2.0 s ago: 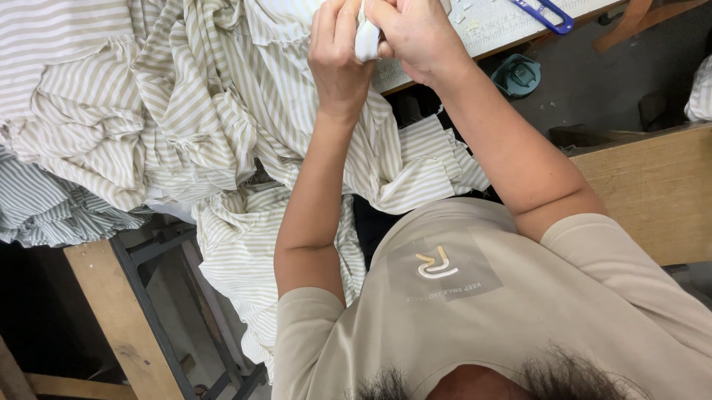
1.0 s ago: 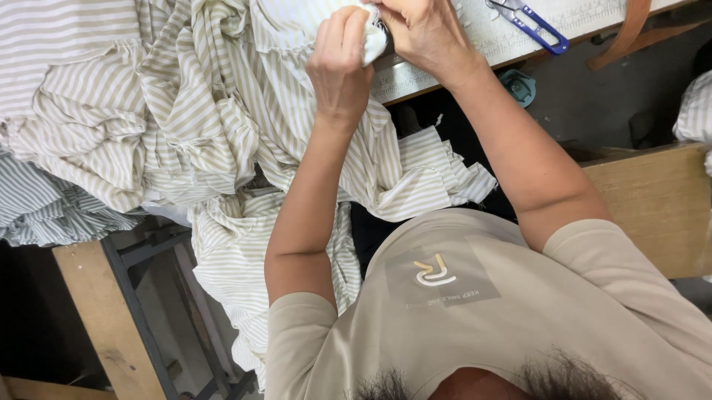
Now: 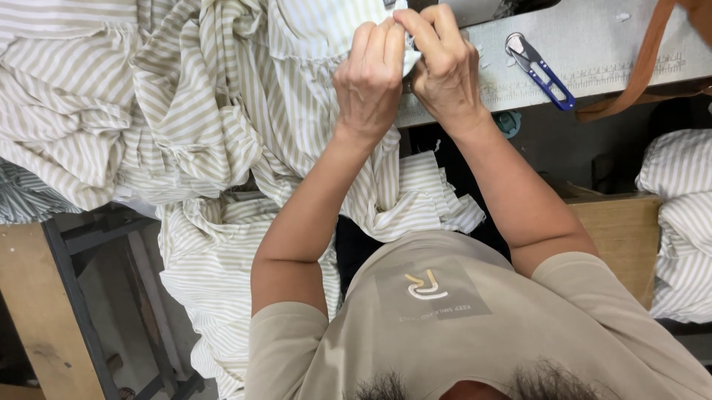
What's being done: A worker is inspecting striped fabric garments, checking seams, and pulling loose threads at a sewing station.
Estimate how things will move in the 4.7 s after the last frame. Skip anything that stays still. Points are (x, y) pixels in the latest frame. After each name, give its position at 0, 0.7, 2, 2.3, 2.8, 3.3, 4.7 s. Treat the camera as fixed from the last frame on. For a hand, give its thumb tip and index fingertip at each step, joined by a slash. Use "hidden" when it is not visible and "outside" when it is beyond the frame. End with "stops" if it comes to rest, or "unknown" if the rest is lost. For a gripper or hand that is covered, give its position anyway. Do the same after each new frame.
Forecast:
beige and white striped garment: (332, 120) (335, 117) (337, 108) (334, 108) (334, 107) (352, 100) (372, 100)
left hand: (382, 19)/(395, 37) (384, 16)/(397, 18) (379, 31)/(396, 11) (388, 20)/(395, 10) (387, 15)/outside (382, 30)/(397, 8) (400, 6)/(408, 3)
right hand: (434, 46)/(401, 13) (426, 23)/(404, 2) (440, 16)/(412, 1) (433, 23)/(404, 4) (437, 29)/outside (435, 29)/(418, 22) (413, 48)/(424, 58)

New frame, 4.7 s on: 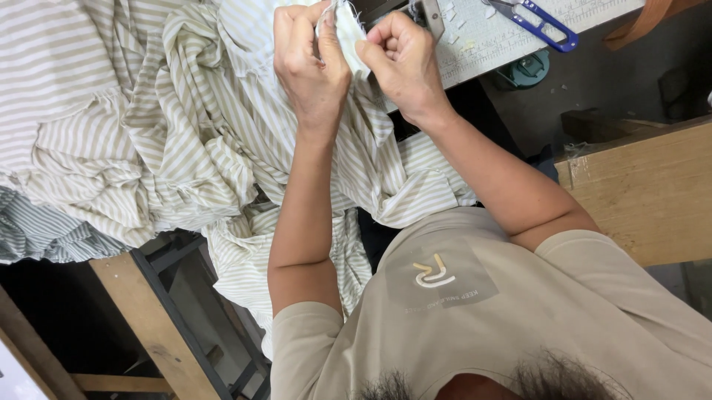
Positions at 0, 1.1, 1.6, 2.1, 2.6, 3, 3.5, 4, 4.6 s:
beige and white striped garment: (328, 111) (334, 108) (303, 123) (298, 134) (299, 138) (300, 135) (299, 133) (299, 130) (332, 126)
left hand: (321, 15)/(331, 7) (334, 19)/(330, 7) (322, 32)/(324, 5) (318, 50)/(330, 57) (325, 54)/(327, 50) (325, 55)/(326, 45) (322, 56)/(329, 48) (316, 30)/(326, 45) (266, 95)/(234, 78)
right hand: (360, 44)/(373, 52) (351, 57)/(377, 71) (357, 72)/(365, 89) (349, 67)/(367, 87) (346, 70)/(373, 89) (348, 66)/(375, 88) (349, 65)/(380, 85) (346, 70)/(380, 87) (353, 132)/(369, 140)

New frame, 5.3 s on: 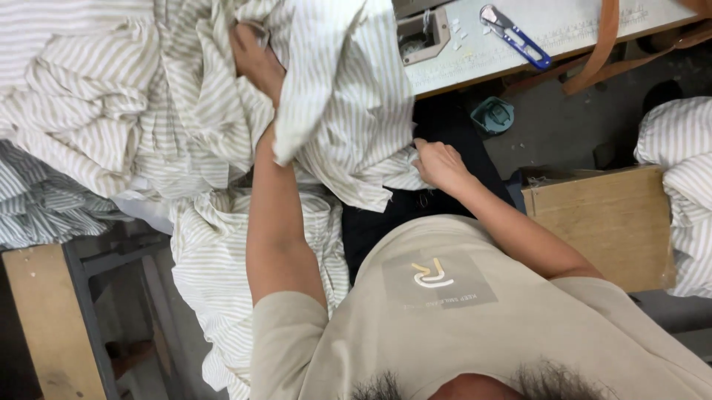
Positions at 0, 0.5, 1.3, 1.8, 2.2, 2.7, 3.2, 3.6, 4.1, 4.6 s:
beige and white striped garment: (339, 94) (349, 104) (336, 102) (337, 101) (341, 96) (360, 93) (363, 91) (356, 87) (362, 90) (343, 81)
left hand: (239, 32)/(251, 36) (295, 58)/(296, 86) (274, 50)/(275, 82) (358, 59)/(346, 38) (367, 41)/(355, 31) (363, 9)/(359, 14) outside/(355, 7) outside (375, 1)/(371, 8) (376, 28)/(384, 32)
right hand: (415, 162)/(422, 155) (371, 76)/(360, 72) (364, 63)/(363, 63) (369, 86)/(376, 92) (370, 87)/(379, 92) (379, 52)/(376, 42) (373, 56)/(369, 38) (405, 23)/(404, 17) (361, 73)/(399, 85) (379, 73)/(401, 94)

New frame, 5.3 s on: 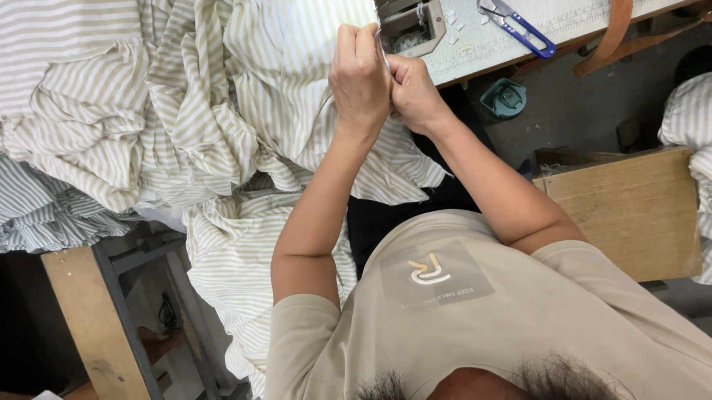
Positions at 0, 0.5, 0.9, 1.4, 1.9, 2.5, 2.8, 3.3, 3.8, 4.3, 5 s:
left hand: (363, 32)/(373, 33) (367, 38)/(374, 38) (378, 49)/(378, 47) (365, 55)/(368, 50) (364, 57)/(369, 53) (367, 57)/(372, 50) (376, 58)/(381, 53) (361, 49)/(364, 55) (347, 31)/(356, 6) (357, 25)/outside (314, 16)/(302, 8)
right hand: (377, 81)/(390, 91) (384, 87)/(394, 92) (384, 34)/(372, 28) (376, 33)/(371, 40) (387, 35)/(377, 30) (382, 41)/(365, 11) (383, 47)/(391, 61) (369, 27)/(368, 39) (372, 31)/(363, 39) (375, 30)/(364, 39) (369, 38)/(351, 29)

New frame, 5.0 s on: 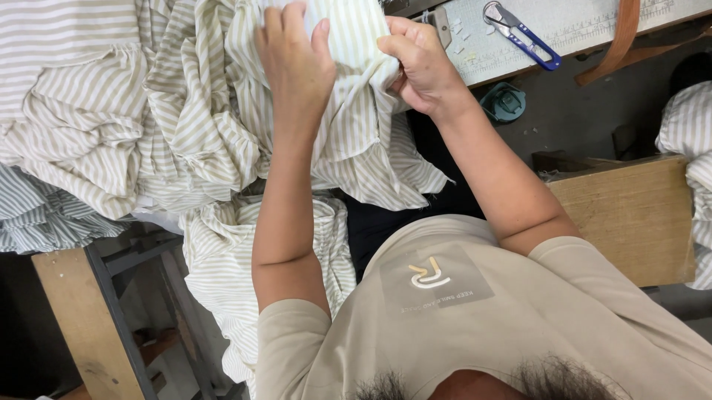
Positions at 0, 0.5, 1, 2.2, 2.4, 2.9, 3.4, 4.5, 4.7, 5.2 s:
left hand: (320, 23)/(308, 14) (294, 15)/(294, 44) (333, 17)/(335, 10) (353, 19)/outside (347, 16)/outside (340, 21)/(353, 2) (374, 101)/(366, 91) (302, 85)/(269, 71) (258, 99)/(263, 91) (358, 53)/(362, 28)
right hand: (376, 47)/(357, 36) (378, 44)/(380, 55) (380, 40)/(379, 53) (383, 39)/(397, 58) (383, 32)/(402, 54) (380, 29)/(397, 54) (391, 55)/(405, 48) (378, 40)/(393, 61) (381, 45)/(392, 65) (376, 53)/(390, 72)

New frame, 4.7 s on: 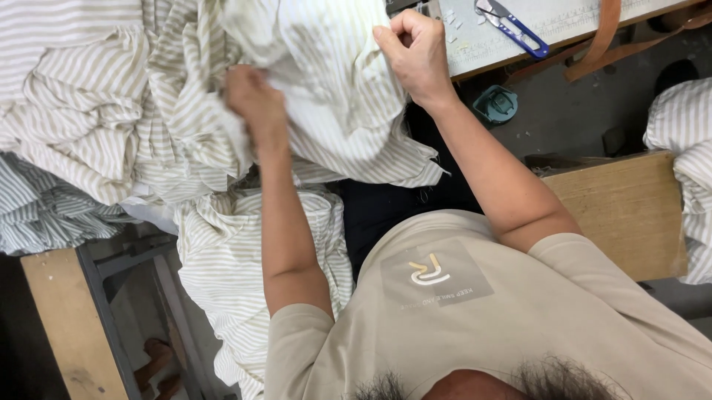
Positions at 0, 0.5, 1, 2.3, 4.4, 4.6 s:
left hand: (256, 87)/(261, 78) (355, 37)/(359, 11) (349, 18)/outside (304, 41)/(296, 36) unknown
right hand: (377, 30)/(387, 49) (372, 39)/(386, 57) (368, 19)/(391, 51) (392, 32)/(402, 50) (382, 32)/(389, 46) (388, 33)/(397, 49)

